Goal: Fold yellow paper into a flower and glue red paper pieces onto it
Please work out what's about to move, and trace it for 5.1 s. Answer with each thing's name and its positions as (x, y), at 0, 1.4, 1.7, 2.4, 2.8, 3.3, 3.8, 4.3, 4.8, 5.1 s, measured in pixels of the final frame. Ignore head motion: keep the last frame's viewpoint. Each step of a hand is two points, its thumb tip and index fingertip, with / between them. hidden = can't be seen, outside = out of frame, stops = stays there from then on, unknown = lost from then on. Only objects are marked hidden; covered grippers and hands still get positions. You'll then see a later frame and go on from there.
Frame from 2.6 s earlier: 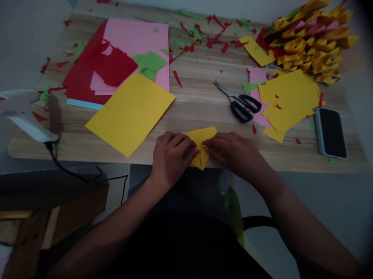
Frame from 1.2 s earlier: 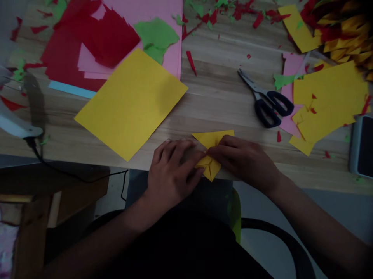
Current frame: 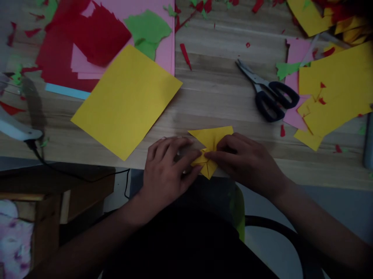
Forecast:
folded yellow paper flower: (209, 149) (225, 159) (225, 159) (225, 159) (228, 142) (218, 140) stops
white hot glue gun: (10, 124) (10, 124) outside (309, 180) (264, 174) (256, 162) (260, 168) (245, 162) stops
left hand: (198, 166)/(200, 152) outside (16, 123)/outside (183, 177)/(185, 175) (219, 157)/(209, 141) (210, 155)/(208, 149) (204, 153)/(201, 152) stops
right hand: (216, 158)/(206, 157) (166, 201)/(157, 198) (147, 201)/(140, 200) (282, 206)/(256, 191) (246, 185)/(244, 194) (239, 175)/(240, 179) (238, 181)/(241, 176) (230, 177)/(235, 179) (229, 175)/(236, 180) (230, 173)/(235, 177)

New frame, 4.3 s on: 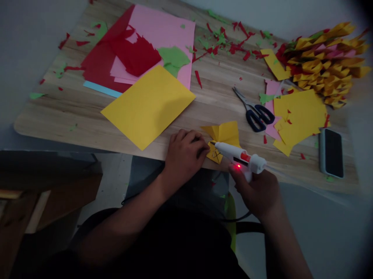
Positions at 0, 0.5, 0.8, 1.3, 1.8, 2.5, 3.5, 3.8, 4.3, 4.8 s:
white hot glue gun: (240, 158) (241, 157) (241, 157) (241, 156) (241, 156) (241, 157) (241, 155) (246, 155) (266, 168) (265, 168)
left hand: (208, 150)/(207, 149) (208, 149)/(207, 149) (208, 150)/(206, 150) (208, 150)/(207, 149) (208, 150)/(206, 150) (208, 150)/(207, 149) (208, 149)/(206, 149) (208, 150)/(207, 149) (206, 150)/(210, 140) (207, 149)/(209, 143)
right hand: (230, 165)/(233, 172) (230, 162)/(234, 172) (230, 161)/(233, 170) (231, 160)/(234, 172) (231, 161)/(231, 168) (230, 161)/(231, 164) (231, 160)/(231, 168) (235, 161)/(235, 169) (249, 169)/(246, 173) (248, 170)/(246, 176)

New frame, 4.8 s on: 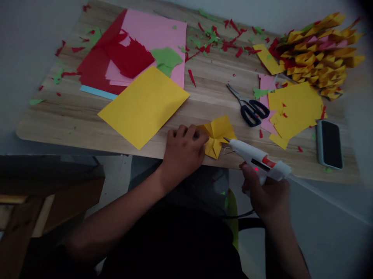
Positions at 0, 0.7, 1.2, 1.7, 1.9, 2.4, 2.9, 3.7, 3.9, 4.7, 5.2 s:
white hot glue gun: (260, 161) (253, 165) (255, 167) (249, 163) (251, 164) (252, 165) (249, 159) (260, 166) (258, 164) (261, 168) (253, 164)
left hand: (203, 146)/(205, 141) (208, 149)/(214, 147) (211, 150)/(205, 149) (210, 150)/(205, 149) (211, 150)/(204, 149) (211, 148)/(203, 149) (211, 153)/(206, 147) stops
right hand: (242, 165)/(243, 171) (237, 170)/(239, 170) (241, 171)/(241, 170) (237, 167)/(238, 169) (239, 167)/(238, 171) (239, 170)/(239, 172) (236, 162)/(237, 165) (246, 170)/(246, 176) (242, 167)/(241, 170) stops

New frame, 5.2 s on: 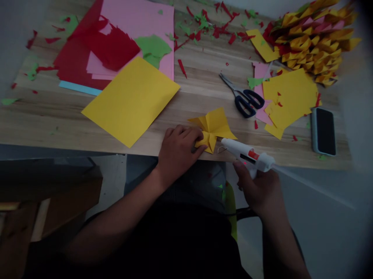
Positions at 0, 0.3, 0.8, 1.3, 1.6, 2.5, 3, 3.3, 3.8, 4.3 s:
white hot glue gun: (248, 156) (246, 156) (241, 156) (247, 157) (256, 156) (242, 153) (250, 158) (249, 160) (241, 153) (240, 151)
left hand: (205, 146)/(200, 141) (205, 146)/(200, 141) (204, 146)/(200, 140) (204, 146)/(200, 140) (204, 146)/(200, 140) (204, 146)/(200, 141) (204, 145)/(200, 138) (203, 144)/(199, 131) stops
right hand: (235, 161)/(236, 164) (233, 161)/(235, 163) (230, 162)/(231, 163) (234, 162)/(235, 164) (238, 160)/(238, 164) (230, 158)/(232, 159) (236, 164)/(237, 165) (235, 167)/(236, 164) (231, 160)/(230, 156) (229, 157)/(230, 157)

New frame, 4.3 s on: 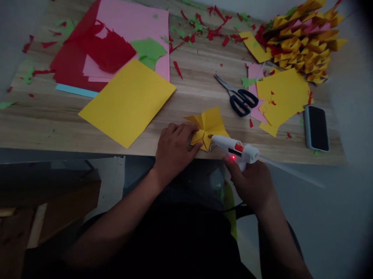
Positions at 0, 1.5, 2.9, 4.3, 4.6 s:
folded yellow paper flower: (206, 128) (206, 128) (206, 133) (197, 135) (197, 135)
white hot glue gun: (235, 149) (239, 152) (248, 155) hidden (223, 139)
left hand: (200, 143)/(197, 132) (201, 143)/(197, 133) (189, 138)/(191, 131) (184, 135)/(191, 135) (187, 138)/(190, 136)
right hand: (224, 155)/(227, 156) (227, 158)/(229, 155) (233, 161)/(233, 158) unknown

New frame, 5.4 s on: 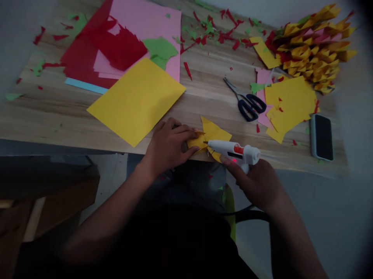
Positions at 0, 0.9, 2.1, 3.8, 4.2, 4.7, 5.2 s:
folded yellow paper flower: (207, 138) (208, 137) (208, 136) (209, 135) (202, 129) stops
white hot glue gun: (234, 152) (234, 150) (252, 139) (247, 182) (243, 159) (234, 150) (233, 149)
left hand: (199, 147)/(197, 136) (199, 150)/(197, 137) (201, 145)/(198, 139) (196, 151)/(199, 144) (201, 157)/(200, 142) (202, 161)/(200, 142) (202, 161)/(200, 142)
right hand: (224, 159)/(226, 159) (224, 157)/(227, 162) (241, 143)/(236, 151) (229, 188)/(228, 186) (226, 164)/(225, 160) (219, 155)/(221, 152) (218, 154)/(220, 154)

